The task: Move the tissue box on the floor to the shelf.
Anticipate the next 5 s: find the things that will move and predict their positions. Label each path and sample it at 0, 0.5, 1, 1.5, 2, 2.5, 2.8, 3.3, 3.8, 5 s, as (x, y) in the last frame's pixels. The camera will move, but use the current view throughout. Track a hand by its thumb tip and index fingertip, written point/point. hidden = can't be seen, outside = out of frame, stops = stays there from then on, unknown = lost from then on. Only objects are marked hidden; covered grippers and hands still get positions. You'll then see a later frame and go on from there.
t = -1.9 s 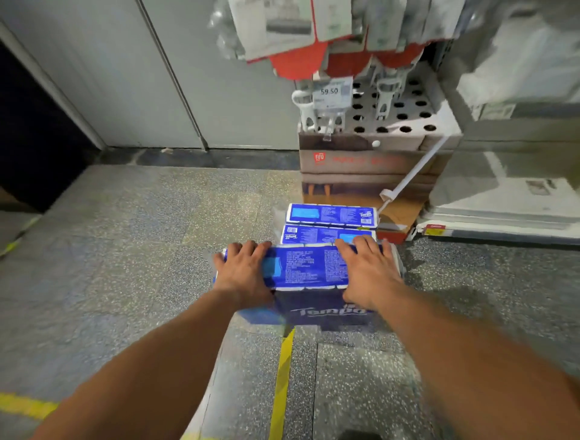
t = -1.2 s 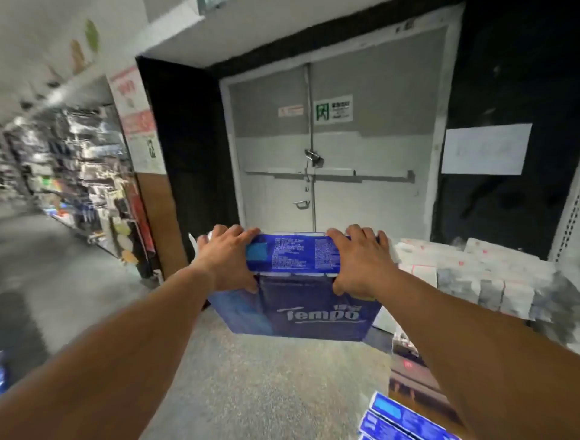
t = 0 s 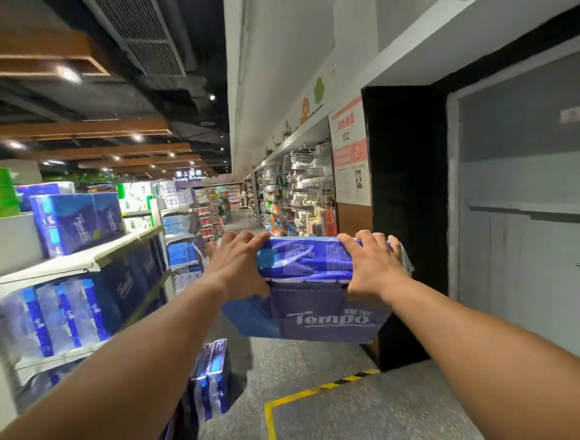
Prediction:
blue Tempo tissue pack: (306, 288) (261, 243) (229, 228) (197, 202) (152, 195) (96, 215) (71, 221) (38, 226) (19, 231) (23, 232)
left hand: (267, 294)/(269, 236) (243, 244)/(234, 213) (217, 227)/(211, 205) (190, 207)/(180, 188) (151, 198)/(138, 179) (98, 217)/(82, 197) (71, 223)/(52, 203) (38, 219)/(11, 199) (23, 220)/outside (74, 223)/(59, 200)
right hand: (336, 288)/(338, 233) (282, 236)/(276, 207) (247, 224)/(241, 204) (212, 201)/(206, 183) (164, 197)/(160, 177) (112, 211)/(101, 193) (88, 215)/(74, 197) (51, 206)/(37, 195) (31, 218)/(12, 197) (80, 223)/(67, 207)

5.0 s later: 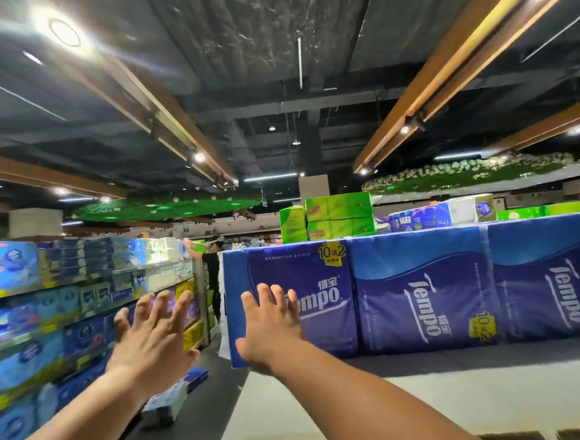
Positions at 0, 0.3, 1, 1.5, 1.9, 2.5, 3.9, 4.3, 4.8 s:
left hand: (203, 340)/(185, 283) outside/(139, 359) unknown
right hand: (243, 336)/(246, 290) (200, 425)/(210, 355) unknown

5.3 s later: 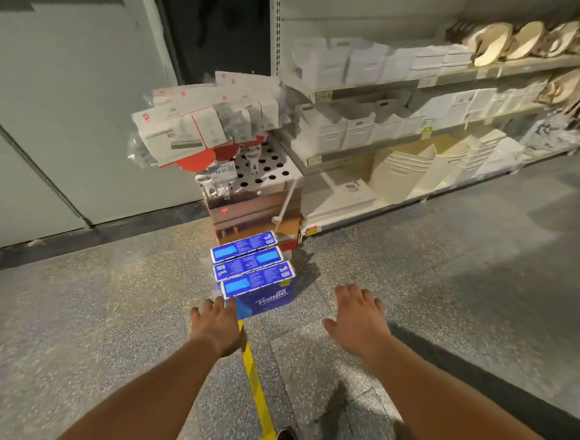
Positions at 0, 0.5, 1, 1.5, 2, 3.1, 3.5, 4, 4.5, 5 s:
blue Tempo tissue pack: (259, 289) (259, 289) (259, 289) (258, 291) (260, 294) (216, 142) (174, 69) outside outside hidden
left hand: (246, 327)/(231, 295) (256, 285)/(234, 270) (252, 294)/(236, 274) (253, 299)/(236, 280) (253, 305)/(238, 284) (186, 120)/(148, 64) outside outside unknown
right hand: (323, 316)/(338, 285) (294, 269)/(300, 248) (278, 285)/(280, 262) (272, 292)/(271, 267) (275, 294)/(273, 271) (255, 104)/(225, 54) outside outside outside unknown

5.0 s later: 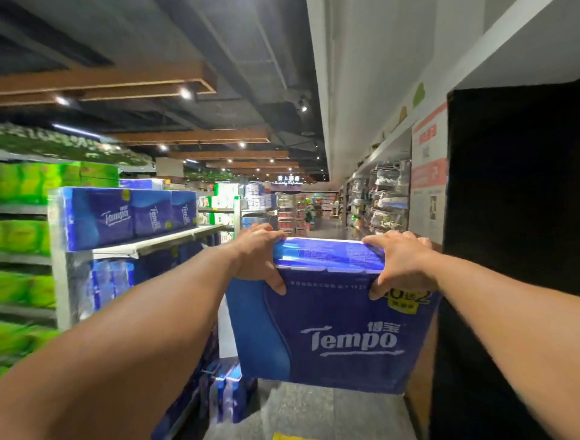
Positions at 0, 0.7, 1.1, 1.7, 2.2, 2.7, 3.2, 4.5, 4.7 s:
blue Tempo tissue pack: (328, 315) (267, 263) (264, 234) (241, 200) (223, 201) (209, 205) (198, 207) hidden hidden
left hand: (288, 290)/(288, 237) (249, 250)/(246, 228) (251, 231)/(246, 211) (233, 206)/(229, 188) (216, 204)/(214, 191) (205, 206)/(201, 194) (193, 202)/(186, 191) (209, 207)/(206, 193) (222, 213)/(218, 199)
right hand: (363, 294)/(359, 237) (283, 252)/(281, 229) (277, 230)/(275, 210) (250, 206)/(251, 191) (230, 204)/(229, 192) (213, 205)/(210, 194) (200, 202)/(198, 190) (212, 205)/(208, 196) (223, 211)/(216, 202)

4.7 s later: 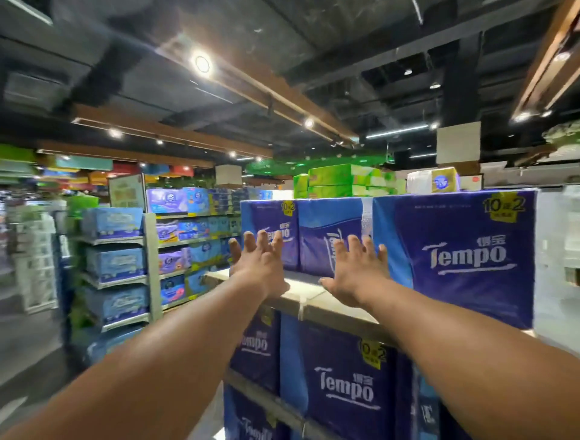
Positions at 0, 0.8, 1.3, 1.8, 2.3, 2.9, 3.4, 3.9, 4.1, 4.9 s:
left hand: (287, 278)/(276, 226) outside unknown
right hand: (318, 273)/(337, 235) outside unknown

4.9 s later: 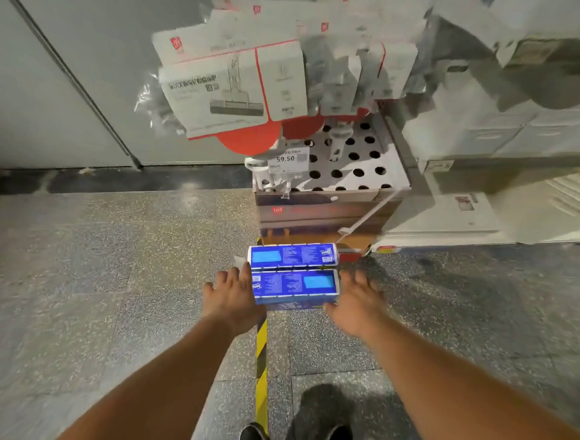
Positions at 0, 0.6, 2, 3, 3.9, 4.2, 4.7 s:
blue Tempo tissue pack: (294, 288) (292, 285) (269, 254) outside outside hidden hidden
left hand: (267, 298)/(246, 261) (280, 306)/(261, 274) (205, 269)/(208, 178) unknown
right hand: (323, 302)/(342, 270) (302, 303)/(314, 276) (340, 260)/(328, 165) unknown

